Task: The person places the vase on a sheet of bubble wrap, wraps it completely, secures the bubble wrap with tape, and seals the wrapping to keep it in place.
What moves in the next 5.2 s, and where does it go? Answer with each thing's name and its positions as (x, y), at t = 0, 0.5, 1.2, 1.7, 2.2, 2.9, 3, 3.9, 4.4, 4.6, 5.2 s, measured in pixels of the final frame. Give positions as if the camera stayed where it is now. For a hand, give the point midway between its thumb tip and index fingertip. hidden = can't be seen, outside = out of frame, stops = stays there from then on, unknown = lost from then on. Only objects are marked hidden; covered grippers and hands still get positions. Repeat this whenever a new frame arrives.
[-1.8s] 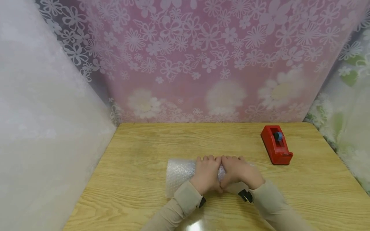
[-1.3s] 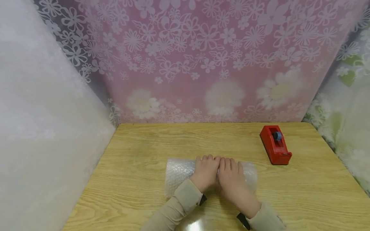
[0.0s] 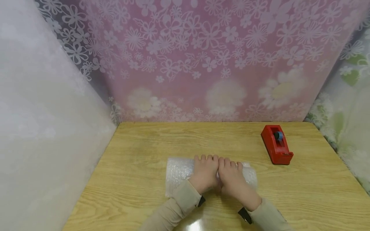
purple vase in bubble wrap: (211, 175) (212, 174) (212, 171) (212, 170) (211, 169) (211, 170) (211, 169) (211, 167) stops
left hand: (222, 174) (222, 174) (222, 171) (221, 170) (221, 170) (221, 170) (220, 169) (218, 168) (218, 167) stops
right hand: (223, 175) (223, 174) (221, 169) (221, 169) (223, 171) (224, 170) (224, 170) (223, 165) stops

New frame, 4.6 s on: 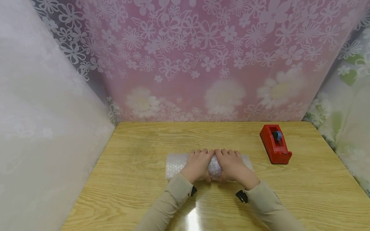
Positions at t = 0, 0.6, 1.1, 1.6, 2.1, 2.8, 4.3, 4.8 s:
right hand: (220, 167) (220, 166) (221, 165) (223, 164) (223, 164) (230, 164) (287, 149) (290, 147)

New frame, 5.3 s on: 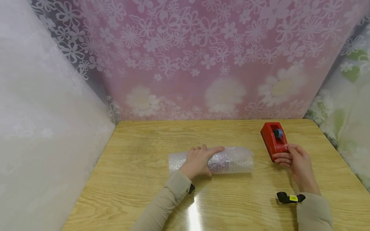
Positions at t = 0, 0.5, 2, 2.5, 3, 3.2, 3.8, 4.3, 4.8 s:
right hand: (289, 145) (288, 147) (291, 154) stops

